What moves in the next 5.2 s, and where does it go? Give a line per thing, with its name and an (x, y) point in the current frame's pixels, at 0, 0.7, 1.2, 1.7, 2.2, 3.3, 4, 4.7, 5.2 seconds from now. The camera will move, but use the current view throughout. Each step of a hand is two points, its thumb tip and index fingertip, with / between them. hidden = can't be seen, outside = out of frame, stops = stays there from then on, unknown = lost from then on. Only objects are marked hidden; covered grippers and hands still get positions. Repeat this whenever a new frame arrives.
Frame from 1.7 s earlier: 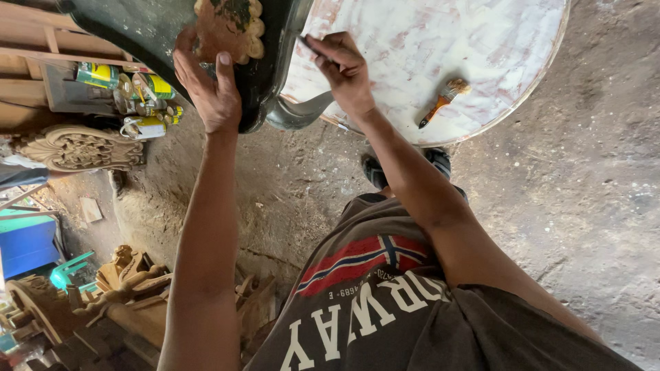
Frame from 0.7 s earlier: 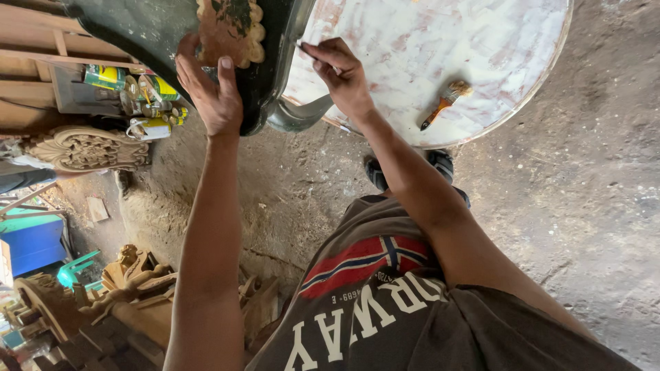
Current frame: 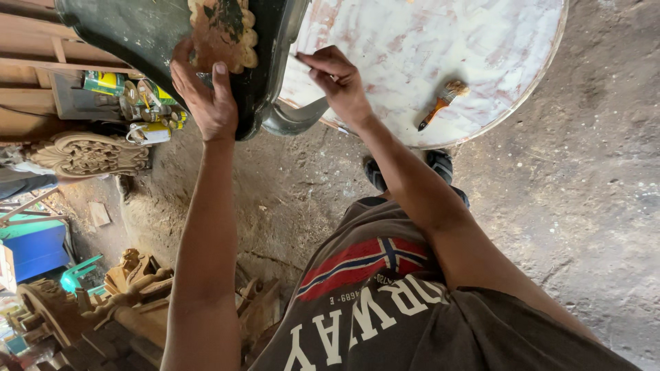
scalloped wooden putty palette: (222, 32) (220, 28) (221, 27) (232, 59) (202, 139) (227, 172) (242, 157) (236, 150) (195, 21)
thin metal putty knife: (303, 61) (405, 106) (462, 174) (395, 208) (320, 222) (279, 196) (289, 195) (311, 202) (331, 196)
left hand: (221, 61)/(192, 38) (220, 72)/(174, 46) (229, 65)/(204, 60) (199, 68)/(213, 60) (187, 170)/(201, 162) (208, 203)/(219, 188) (221, 183)/(235, 171) (216, 168)/(232, 161) (166, 41)/(179, 37)
right hand: (307, 70)/(299, 57) (412, 113)/(406, 102) (465, 192)/(463, 177) (399, 226)/(398, 212) (332, 240)/(322, 225) (295, 211)/(274, 195) (304, 211)/(293, 202) (321, 224)/(317, 217) (344, 219)/(338, 209)

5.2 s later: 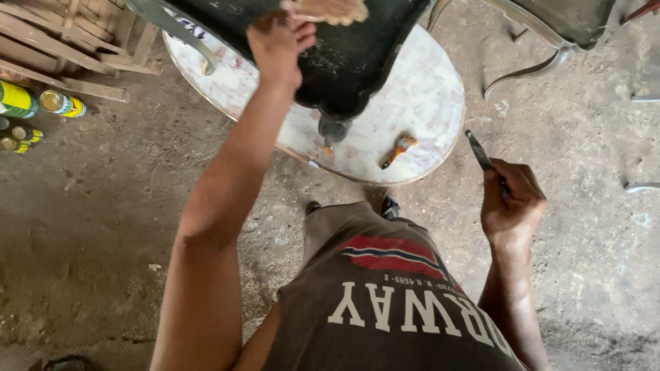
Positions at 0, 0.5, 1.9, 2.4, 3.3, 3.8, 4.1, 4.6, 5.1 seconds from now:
thin metal putty knife: (482, 156) (533, 119) (481, 91) (421, 55) (415, 37) (410, 38) (413, 42) (418, 38) (417, 35)
left hand: (285, 13)/(295, 16) (334, 46)/(302, 35) (368, 65)/(327, 57) (355, 61)/(285, 46) stops
right hand: (496, 172)/(494, 163) (543, 129)/(543, 121) (490, 100)/(491, 91) (430, 67)/(429, 55) (415, 52)/(422, 38) (412, 56)/(416, 42) (412, 54)/(411, 44) (412, 51)/(419, 48) (411, 45)/(422, 26)

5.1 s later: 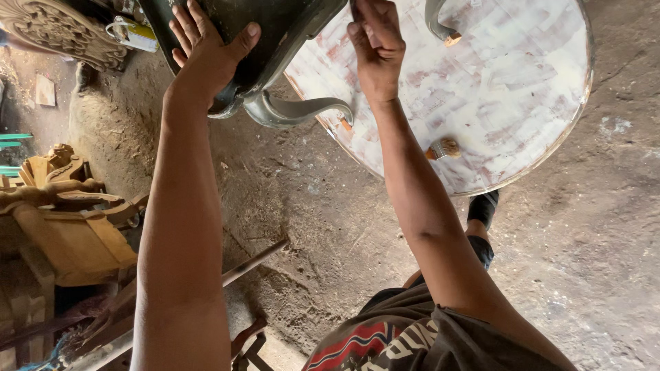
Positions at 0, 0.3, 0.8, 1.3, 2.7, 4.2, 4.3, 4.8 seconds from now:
thin metal putty knife: (355, 10) (386, 7) (353, 13) hidden hidden (346, 16) outside outside
right hand: (350, 25)/outside (384, 23)/(381, 2) (363, 28)/(361, 4) (366, 31)/(355, 15) (387, 17)/outside (365, 31)/(360, 14) (395, 19)/(389, 2) (399, 8)/outside

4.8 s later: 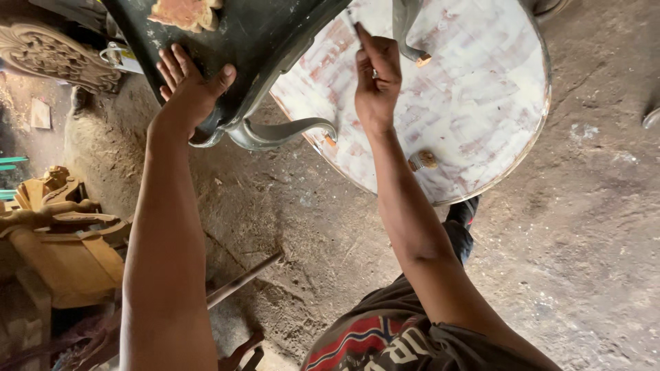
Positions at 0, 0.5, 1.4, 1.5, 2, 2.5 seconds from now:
thin metal putty knife: (356, 27) (381, 48) (371, 12) (376, 0) (357, 18) (369, 6)
left hand: (229, 70)/(170, 42) outside outside outside outside outside
right hand: (358, 49)/(359, 26) (390, 70)/(386, 51) (371, 41)/(378, 17) (376, 29)/(382, 7) (361, 37)/(366, 17) (368, 29)/(371, 10)

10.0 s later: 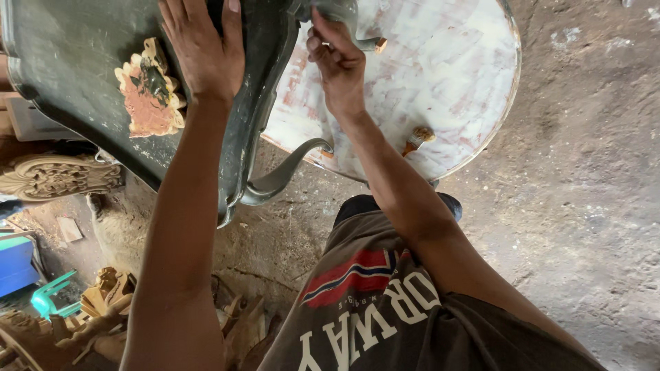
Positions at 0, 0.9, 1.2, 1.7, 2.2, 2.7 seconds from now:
thin metal putty knife: (315, 19) (321, 40) (319, 42) (324, 28) (324, 14) (312, 23)
right hand: (312, 43)/(317, 17) (326, 54)/(321, 35) (325, 56)/(320, 38) (332, 50)/(327, 28) (330, 26)/(324, 5) (312, 44)/(315, 17)

